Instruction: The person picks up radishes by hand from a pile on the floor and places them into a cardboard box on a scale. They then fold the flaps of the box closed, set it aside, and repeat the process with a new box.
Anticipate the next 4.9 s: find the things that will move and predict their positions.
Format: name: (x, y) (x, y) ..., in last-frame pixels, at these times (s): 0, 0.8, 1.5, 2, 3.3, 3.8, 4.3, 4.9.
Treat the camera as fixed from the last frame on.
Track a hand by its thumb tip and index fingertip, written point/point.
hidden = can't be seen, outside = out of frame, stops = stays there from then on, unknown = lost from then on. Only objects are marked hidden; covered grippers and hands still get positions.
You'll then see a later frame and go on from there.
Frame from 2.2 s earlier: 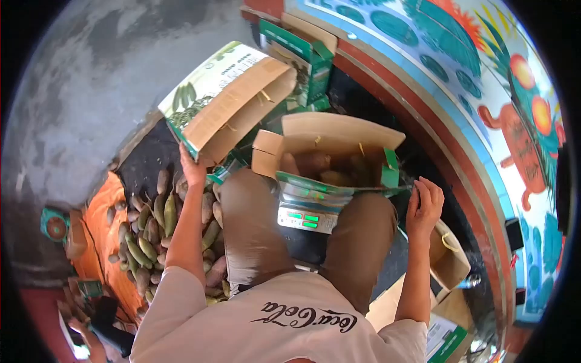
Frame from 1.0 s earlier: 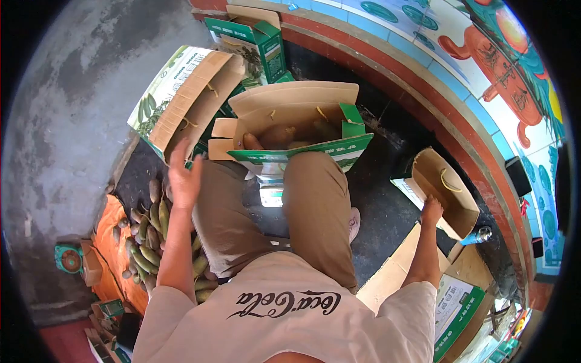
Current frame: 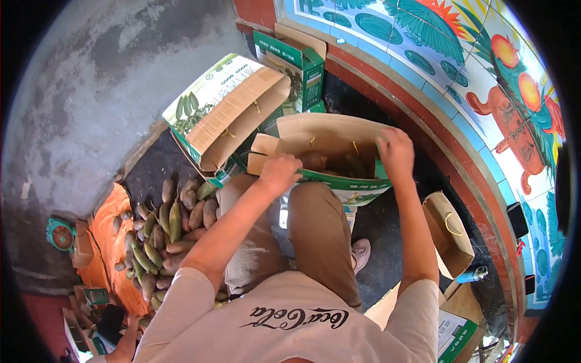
green cardboard box with open flaps, filled with radishes: (329, 159) (337, 166) (422, 297) (402, 351) (419, 333) stops
open cardboard box with yellow rope handle: (448, 232) (448, 232) (448, 232) (448, 232) (417, 188) (332, 162) (318, 171) (319, 166)
left hand: (299, 177)/(296, 170) (313, 181)/(307, 178) (396, 300)/(394, 298) (406, 271)/(409, 268) (230, 179)/(223, 168) (230, 181)/(221, 168) (226, 182)/(215, 168) (251, 178)/(241, 165)
right hand: (380, 141)/(385, 130) (366, 149)/(369, 150) (450, 307)/(453, 311) outside (431, 214)/(434, 214) (355, 178)/(353, 176) (329, 189)/(328, 189) (319, 182)/(320, 183)

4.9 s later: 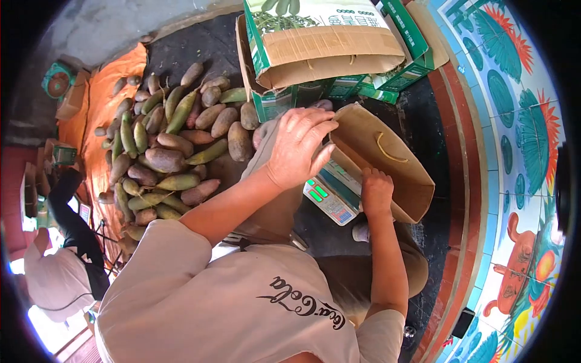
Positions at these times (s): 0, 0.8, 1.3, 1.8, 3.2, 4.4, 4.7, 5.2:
open cardboard box with yellow rope handle: (377, 163) (399, 182) (399, 181) (398, 182) (389, 163) (373, 150) stops
left hand: (331, 144)/(332, 123) (350, 154)/(352, 129) (348, 156)/(348, 129) (348, 155)/(348, 128) (326, 144)/(332, 129) (252, 178)/(246, 175) (249, 179)/(245, 176) (247, 183)/(243, 181)
right hand: (367, 178)/(367, 179) (360, 181)/(360, 178) (361, 178)/(361, 177) (359, 180)/(359, 177) (377, 186)/(377, 184) (377, 199)/(380, 186) stops

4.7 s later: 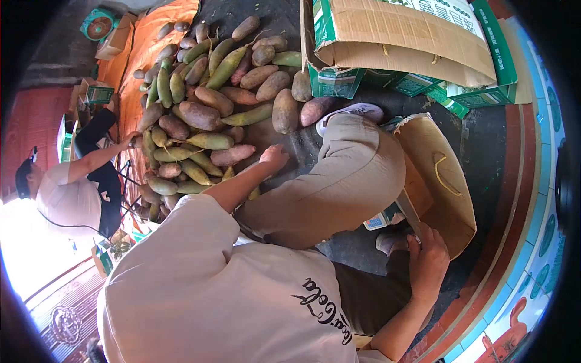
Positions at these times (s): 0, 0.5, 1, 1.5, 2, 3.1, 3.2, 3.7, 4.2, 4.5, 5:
open cardboard box with yellow rope handle: (433, 184) (435, 186) (430, 182) (430, 182) (432, 183) (433, 196) (433, 196) (438, 206) (441, 202) (439, 198) (436, 194)
plump green radish: hidden hidden hidden (232, 147) (252, 139) (284, 71) (307, 52) (471, 214) (426, 191) (415, 183) (413, 182)
left hand: (286, 156)/(283, 150) (283, 160)/(280, 156) (252, 152)/(250, 148) (263, 153)/(265, 148) (259, 144)/(259, 129) (302, 90)/(276, 56) (330, 81)/(301, 33) (452, 218)/(482, 195) (411, 189)/(425, 180) (405, 182)/(410, 177) (430, 203)/(435, 195)
right hand: (413, 241)/(423, 224) (413, 240)/(422, 226) (410, 235)/(419, 220) (410, 233)/(419, 218) (409, 235)/(419, 219) (417, 222)/(417, 218) (415, 221)/(413, 218) (411, 216)/(409, 212) (408, 222)/(408, 214) (406, 217)/(408, 210) (409, 216)/(407, 212)

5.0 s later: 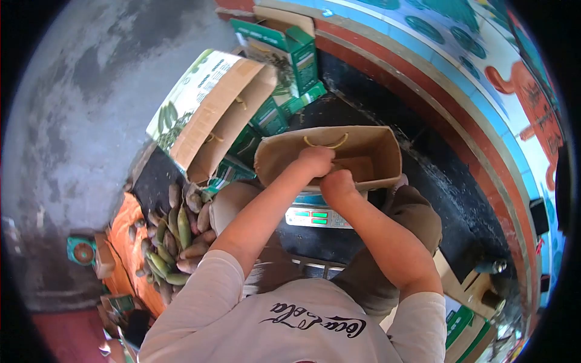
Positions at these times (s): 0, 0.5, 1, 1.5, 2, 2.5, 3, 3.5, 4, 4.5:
reddish-brown radish: hidden hidden hidden (241, 259) (244, 262) (247, 255) (197, 202) (300, 164) (344, 166) hidden
left hand: (331, 168)/(331, 160) (230, 168)/(227, 160) (247, 262)/(246, 260) (246, 269)/(242, 259) (248, 276)/(234, 270) (245, 260)/(242, 257) (194, 223)/(195, 217) (294, 167)/(282, 159) (338, 167)/(329, 162) (331, 158)/(328, 144)
right hand: (331, 192)/(330, 191) (332, 190)/(334, 191) (334, 185)/(335, 185) (335, 184)/(337, 184) (333, 183)/(335, 184) (334, 186)/(334, 186) (333, 186)/(334, 187) (332, 186)/(334, 189) (329, 182)/(330, 183) (324, 181)/(321, 176)

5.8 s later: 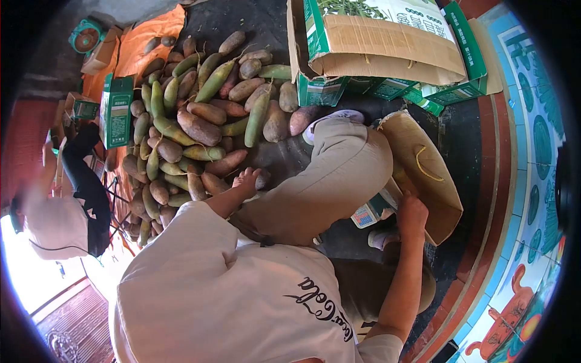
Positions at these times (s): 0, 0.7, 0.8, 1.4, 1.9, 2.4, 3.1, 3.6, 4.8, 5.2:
long tapered green radish: (257, 119) (257, 119) (257, 119) (257, 119) (263, 103) (262, 114) (267, 103) (469, 150) hidden hidden
left hand: (254, 190)/(258, 170) (266, 177)/(265, 169) (265, 178)/(264, 170) (267, 156)/(261, 139) (266, 114)/(251, 103) (268, 124)/(252, 110) (267, 106)/(250, 93) (436, 156)/(447, 114) (262, 147)/(262, 138) (247, 190)/(247, 176)

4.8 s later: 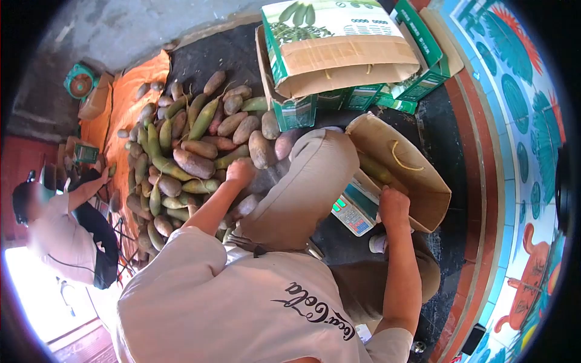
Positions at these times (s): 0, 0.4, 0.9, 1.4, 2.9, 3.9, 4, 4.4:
large purple-brown radish: (193, 163) (193, 163) (193, 163) (198, 165) (243, 136) (402, 188) (411, 190) (403, 181)
left hand: (251, 172)/(250, 164) (244, 215)/(243, 203) (204, 175)/(204, 164) (190, 161)/(190, 151) (237, 164)/(223, 134) (400, 186)/(415, 168) (411, 185)/(425, 169) (304, 114)/(304, 103)
right hand: (386, 195)/(386, 196) (387, 195)/(387, 196) (387, 193)/(387, 195) (387, 195)/(388, 194) (382, 197)/(381, 196) (373, 201)/(371, 200) (374, 200)/(371, 198) (381, 195)/(379, 196)

